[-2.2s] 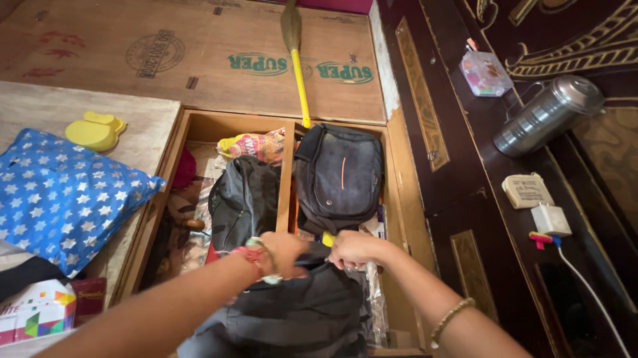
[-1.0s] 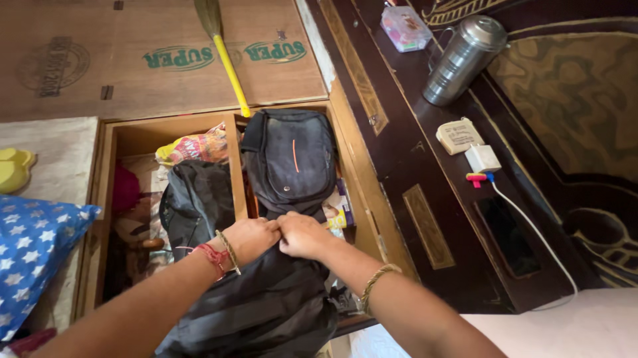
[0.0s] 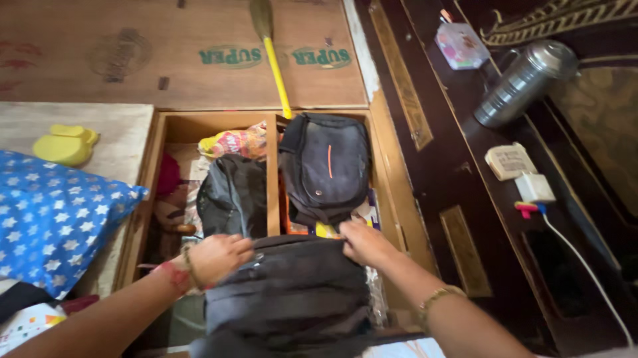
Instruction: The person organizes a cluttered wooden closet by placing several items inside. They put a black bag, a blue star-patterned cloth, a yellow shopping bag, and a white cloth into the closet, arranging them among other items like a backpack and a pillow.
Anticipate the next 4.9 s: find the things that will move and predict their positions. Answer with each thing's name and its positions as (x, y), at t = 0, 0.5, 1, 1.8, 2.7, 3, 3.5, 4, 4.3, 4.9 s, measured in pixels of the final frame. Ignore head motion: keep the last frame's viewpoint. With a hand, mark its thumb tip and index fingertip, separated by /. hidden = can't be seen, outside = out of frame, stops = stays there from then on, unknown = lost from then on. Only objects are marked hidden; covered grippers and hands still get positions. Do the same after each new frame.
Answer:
large black backpack: (287, 298) (276, 313) (276, 313) (278, 314) (272, 307) (273, 297) (276, 301) (286, 303) (267, 297) (273, 299)
left hand: (236, 264)/(245, 257) (235, 267)/(238, 262) (247, 265)/(237, 266) (247, 279)/(242, 273) (214, 259)/(204, 258) (228, 268)/(214, 266) (240, 273)/(234, 271) (256, 276)/(258, 270) (206, 252)/(205, 246) (246, 281)/(251, 265)
right hand: (348, 242)/(347, 236) (274, 270)/(275, 256) (273, 266)/(273, 253) (274, 272)/(270, 257) (248, 260)/(250, 246) (252, 269)/(255, 256) (280, 268)/(283, 267) (314, 258)/(310, 258) (347, 251)/(344, 246) (328, 287)/(339, 283)

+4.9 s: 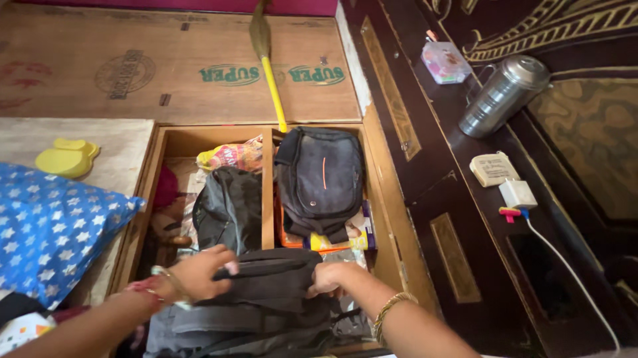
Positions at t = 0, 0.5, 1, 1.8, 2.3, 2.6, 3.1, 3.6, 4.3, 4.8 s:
large black backpack: (254, 306) (264, 303) (264, 297) (255, 295) (258, 298) (256, 301) (260, 299) (257, 299) (249, 299) (246, 315)
left hand: (227, 287)/(233, 271) (267, 273)/(261, 260) (282, 245)/(275, 240) (231, 265)/(227, 243) (211, 263)/(210, 249) (223, 257)/(222, 247) (199, 286)/(208, 281) (215, 285)/(216, 288) (192, 273)/(184, 279) (186, 279)/(180, 285)
right hand: (310, 295)/(323, 291) (320, 276)/(305, 272) (318, 267)/(318, 263) (285, 237)/(285, 231) (267, 250)/(272, 238) (252, 280)/(251, 247) (258, 295)/(250, 271) (253, 300)/(246, 276) (218, 312)/(220, 279) (188, 282)/(197, 278)

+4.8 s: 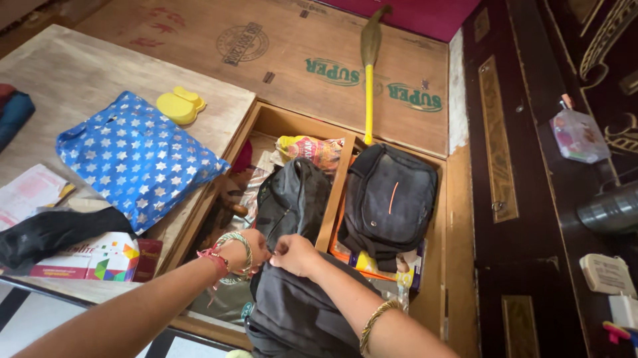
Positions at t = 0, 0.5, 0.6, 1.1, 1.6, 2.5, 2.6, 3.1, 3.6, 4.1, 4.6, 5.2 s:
large black backpack: (314, 313) (306, 316) (302, 307) (304, 308) (301, 314) (308, 317) (307, 316) (311, 307) (307, 304) (306, 306) stops
left hand: (269, 256)/(262, 259) (242, 239)/(236, 235) (231, 238)/(224, 232) (274, 283)/(280, 258) (301, 292)/(304, 283) (315, 274)/(319, 263) (314, 277)/(324, 262) (320, 242)/(332, 235) (324, 235)/(340, 230) (319, 248)/(329, 246) (309, 290)/(304, 276) (293, 270)/(292, 259)
right hand: (273, 260)/(279, 258) (285, 273)/(280, 268) (306, 284)/(300, 277) (355, 314)/(349, 307) (358, 331)/(353, 322) (312, 332)/(328, 295) (306, 344)/(325, 294) (323, 357)/(320, 344) outside outside/(304, 350) (375, 342)/(367, 322) (378, 342)/(372, 327)

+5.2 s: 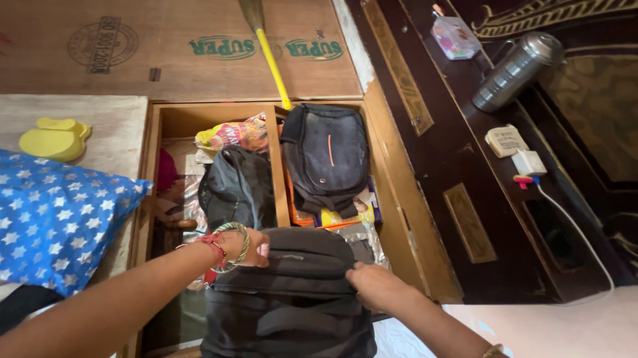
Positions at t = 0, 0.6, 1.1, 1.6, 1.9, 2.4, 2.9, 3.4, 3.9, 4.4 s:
large black backpack: (289, 296) (299, 298) (305, 296) (302, 298) (304, 297) (306, 292) (333, 281) (316, 289) (301, 284) (217, 250)
left hand: (264, 266)/(260, 256) (286, 265)/(283, 257) (358, 264)/(354, 251) (343, 240)/(338, 236) (347, 241)/(338, 238) (329, 236)/(315, 234) (265, 249)/(250, 252) (251, 286)/(243, 301) (207, 295)/(210, 281) (143, 198)/(152, 199)
right hand: (366, 291)/(356, 281) (377, 291)/(378, 289) (370, 258)/(361, 247) (351, 263)/(353, 236) (347, 266)/(345, 241) (355, 246)/(353, 234) (395, 231)/(388, 222) (386, 250)/(378, 241) (362, 230)/(345, 225) (293, 174)/(279, 163)

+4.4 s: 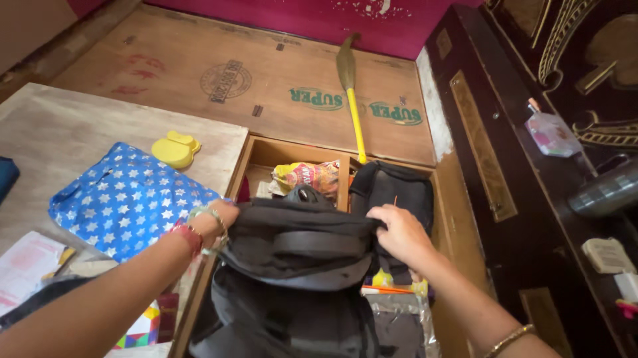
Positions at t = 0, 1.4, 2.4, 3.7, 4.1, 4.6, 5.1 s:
large black backpack: (291, 278) (252, 286) (264, 271) (290, 227) (289, 234) (276, 250) (266, 281)
left hand: (237, 212)/(242, 214) (186, 338)/(183, 326) (221, 278)/(207, 292) (277, 240)/(248, 220) (259, 229)/(237, 235) (244, 245)/(235, 265) (245, 322)/(241, 350)
right hand: (382, 229)/(370, 216) (275, 309)/(297, 308) (293, 279)/(316, 280) (295, 220)/(313, 204) (312, 228)/(332, 223) (312, 233)/(324, 231) (293, 240)/(300, 238)

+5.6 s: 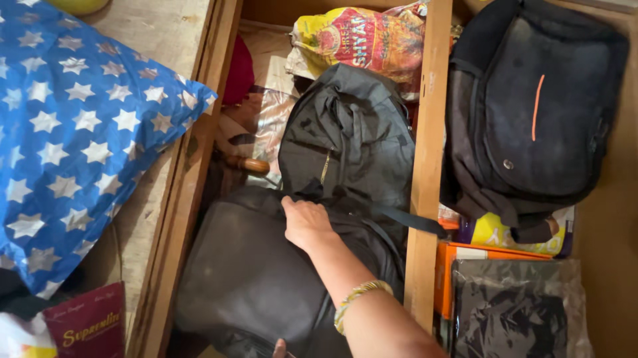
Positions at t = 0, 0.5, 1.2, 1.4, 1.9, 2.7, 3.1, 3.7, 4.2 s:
large black backpack: (279, 283) (281, 270) (290, 270) (289, 274) (291, 290) (310, 266) (306, 260) (314, 248) (314, 248)
left hand: (274, 299)/(263, 317) (255, 231)/(229, 186) (263, 228)/(228, 188) (264, 231)/(223, 196) (251, 243)/(219, 239) (285, 312)/(288, 241) (287, 228)/(259, 199) (307, 154)/(284, 148) (317, 144)/(292, 131)
right hand: (295, 225)/(290, 208) (329, 258)/(362, 229) (328, 289)/(369, 259) (336, 288)/(374, 253) (366, 310)/(375, 256) (340, 297)/(341, 265) (340, 261)/(349, 257) (336, 177)/(340, 139) (341, 168)/(361, 136)

